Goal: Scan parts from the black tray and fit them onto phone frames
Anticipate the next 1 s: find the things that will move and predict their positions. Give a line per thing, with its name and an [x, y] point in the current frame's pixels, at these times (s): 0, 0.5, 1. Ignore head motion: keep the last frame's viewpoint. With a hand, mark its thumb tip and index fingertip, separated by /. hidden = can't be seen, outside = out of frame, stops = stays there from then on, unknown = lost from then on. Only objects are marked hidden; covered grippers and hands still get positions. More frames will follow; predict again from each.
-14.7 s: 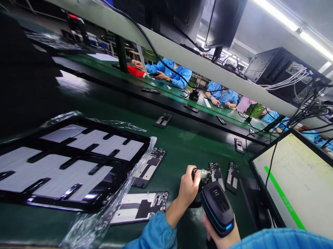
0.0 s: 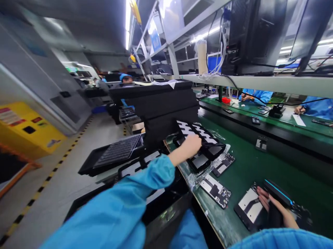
black slotted parts tray: [199, 140] [145, 178] [145, 178]
left hand: [201, 145]/[199, 145] [131, 227]/[133, 220] [208, 163]/[208, 160]

